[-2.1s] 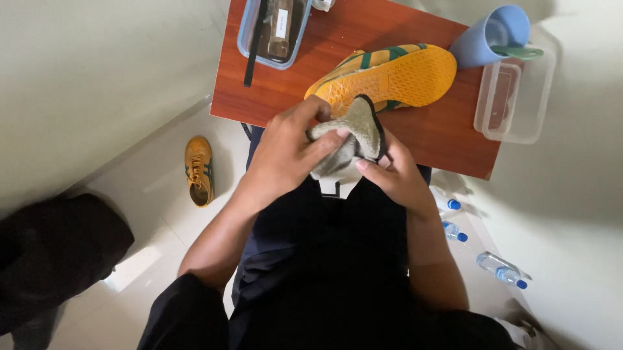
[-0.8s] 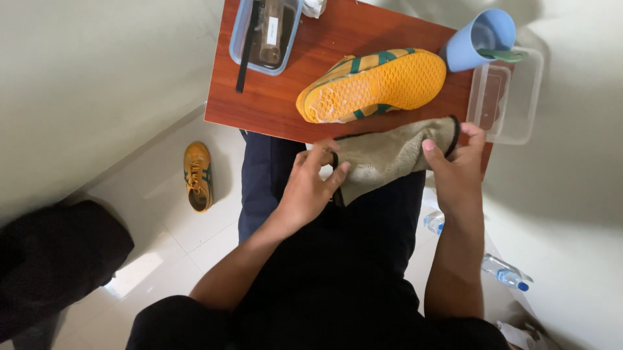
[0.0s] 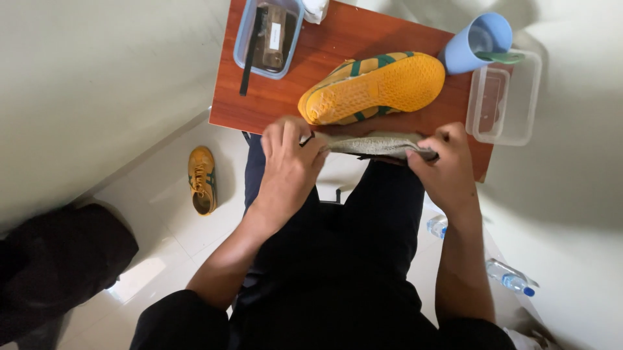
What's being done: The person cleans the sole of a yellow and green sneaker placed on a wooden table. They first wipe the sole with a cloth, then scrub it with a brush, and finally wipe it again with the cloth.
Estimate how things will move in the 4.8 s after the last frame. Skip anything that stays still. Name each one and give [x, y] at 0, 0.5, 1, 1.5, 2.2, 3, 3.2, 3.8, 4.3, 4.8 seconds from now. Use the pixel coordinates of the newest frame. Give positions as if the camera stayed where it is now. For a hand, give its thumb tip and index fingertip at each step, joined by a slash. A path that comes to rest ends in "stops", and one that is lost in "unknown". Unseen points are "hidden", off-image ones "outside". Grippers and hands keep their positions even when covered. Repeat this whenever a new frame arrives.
grey-green cloth with black trim: [372, 146] [358, 148] [369, 132] [377, 65] [325, 95] [424, 107] [412, 96] [398, 113] [366, 100] [378, 96]
left hand: [325, 152]/[321, 147] [371, 185]/[350, 148] [351, 168]/[361, 140] [320, 130]/[316, 93] [329, 131]/[315, 95] [325, 129]/[313, 93] [324, 128]/[312, 93] [328, 132]/[318, 91] stops
right hand: [408, 154]/[423, 148] [372, 163]/[364, 151] [363, 147]/[362, 126] [388, 77]/[379, 55] [335, 102]/[327, 84] [428, 114]/[427, 94] [405, 115]/[417, 96] [404, 120]/[395, 104] [364, 108]/[371, 86] [375, 105]/[380, 79]

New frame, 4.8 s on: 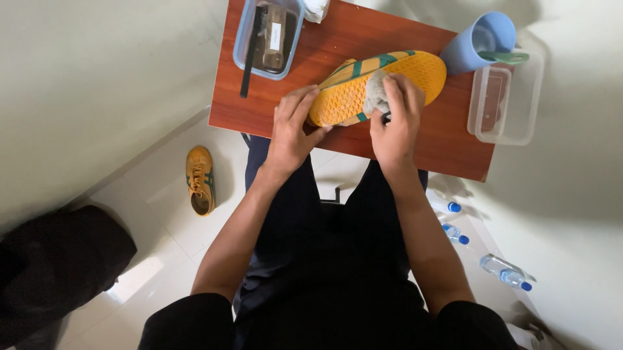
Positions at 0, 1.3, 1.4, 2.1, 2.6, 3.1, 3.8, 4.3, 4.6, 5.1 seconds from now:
grey-green cloth with black trim: [379, 95] [368, 131] [399, 116] [369, 139] [331, 147] [373, 126] [354, 128] [349, 119] [347, 119] [397, 150]
left hand: [330, 129]/[319, 90] [327, 130]/[314, 92] [328, 129]/[314, 91] [324, 129]/[315, 91] [321, 129]/[316, 91] [328, 135]/[313, 88] [329, 131]/[317, 88] [330, 131]/[318, 91] [330, 132]/[318, 90] [347, 141]/[343, 117]
right hand: [376, 104]/[381, 78] [367, 141]/[373, 114] [391, 127]/[419, 98] [366, 146]/[379, 124] [324, 154]/[333, 134] [368, 128]/[380, 102] [352, 125]/[358, 106] [350, 118]/[355, 97] [349, 119]/[351, 98] [395, 151]/[412, 139]

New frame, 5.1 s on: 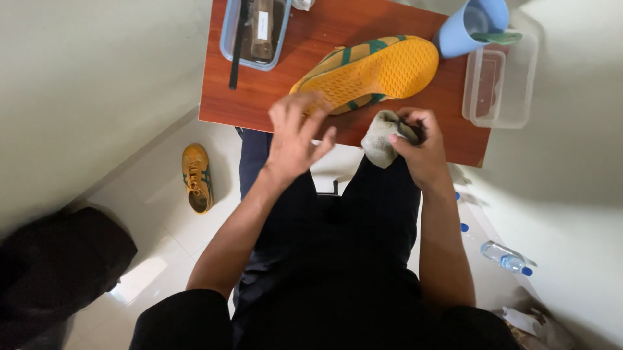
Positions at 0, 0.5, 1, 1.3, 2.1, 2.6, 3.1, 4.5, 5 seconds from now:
grey-green cloth with black trim: [389, 135] [435, 134] [454, 126] [448, 125] [441, 131] stops
brown scrub brush with white label: [263, 26] [263, 26] [263, 26] [263, 26] [263, 26] [263, 26] [253, 27] [351, 77] [353, 91]
left hand: [338, 128]/[333, 103] [427, 142]/[428, 116] [449, 146]/[450, 112] [440, 141]/[450, 116] [367, 117]/[369, 95] [280, 84]/[269, 55] [263, 84]/[256, 66] [327, 118]/[316, 64] [325, 117]/[319, 72]
right hand: [387, 136]/[404, 123] [437, 133]/[445, 133] [461, 127]/[462, 134] [449, 126]/[460, 132] [368, 99]/[369, 90] [287, 60]/[266, 39] [273, 28]/[241, 5] [342, 90]/[365, 54] [343, 106]/[362, 76]

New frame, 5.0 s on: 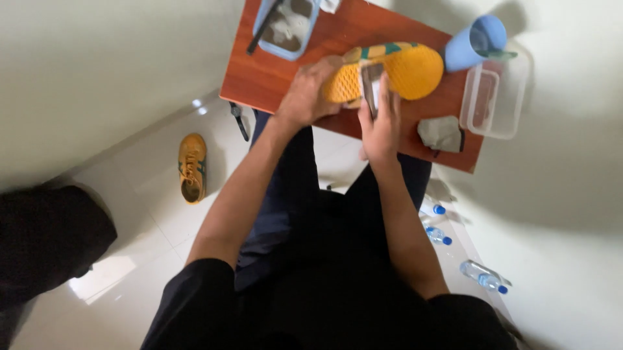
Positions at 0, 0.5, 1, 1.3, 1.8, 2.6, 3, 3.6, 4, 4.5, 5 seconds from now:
brown scrub brush with white label: [373, 87] [374, 88] [370, 90] [366, 82] [366, 89] [361, 89] [364, 78] [362, 83] [357, 75] [353, 81] [349, 84]
right hand: [362, 101]/[384, 74] [360, 103]/[386, 76] [358, 100]/[382, 73] [356, 93]/[377, 66] [355, 98]/[377, 71] [350, 99]/[371, 73] [354, 89]/[375, 62] [351, 95]/[373, 68] [346, 87]/[367, 58] [341, 91]/[362, 63] [337, 94]/[359, 68]

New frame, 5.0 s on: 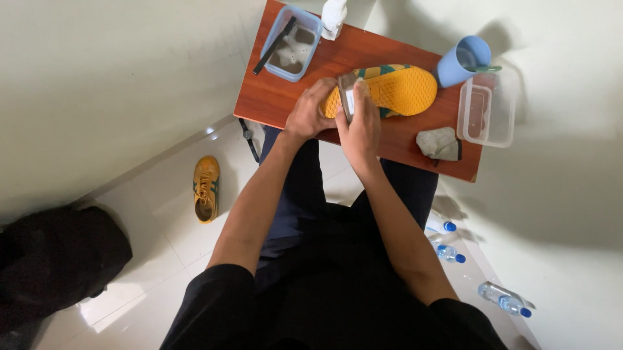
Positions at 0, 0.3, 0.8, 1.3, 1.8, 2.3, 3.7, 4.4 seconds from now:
brown scrub brush with white label: [349, 96] [350, 122] [350, 119] [352, 110] [355, 107] [366, 96] [366, 114] [373, 91]
right hand: [338, 106]/[356, 81] [339, 133]/[356, 111] [340, 129]/[357, 107] [343, 122]/[360, 99] [346, 119]/[362, 94] [357, 109]/[376, 84] [357, 126]/[374, 103] [362, 103]/[382, 78]

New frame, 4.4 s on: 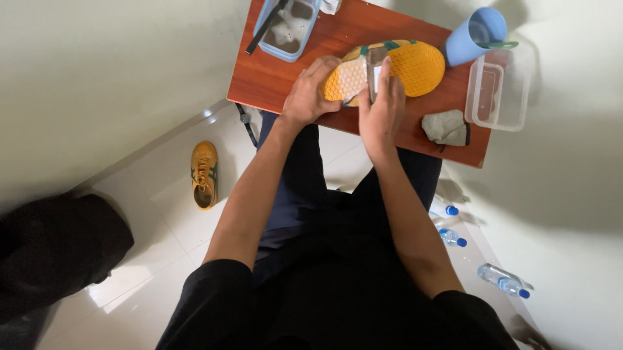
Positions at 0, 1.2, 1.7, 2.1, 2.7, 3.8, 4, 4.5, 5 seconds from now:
brown scrub brush with white label: [377, 73] [351, 87] [373, 67] [374, 75] [359, 96] [350, 87] [350, 72] [357, 71] [361, 85]
right hand: [365, 86]/[388, 59] [347, 100]/[362, 70] [365, 82]/[385, 52] [364, 89]/[385, 62] [354, 108]/[373, 81] [342, 100]/[360, 74] [340, 85]/[360, 58] [347, 86]/[367, 55] [351, 98]/[371, 72]

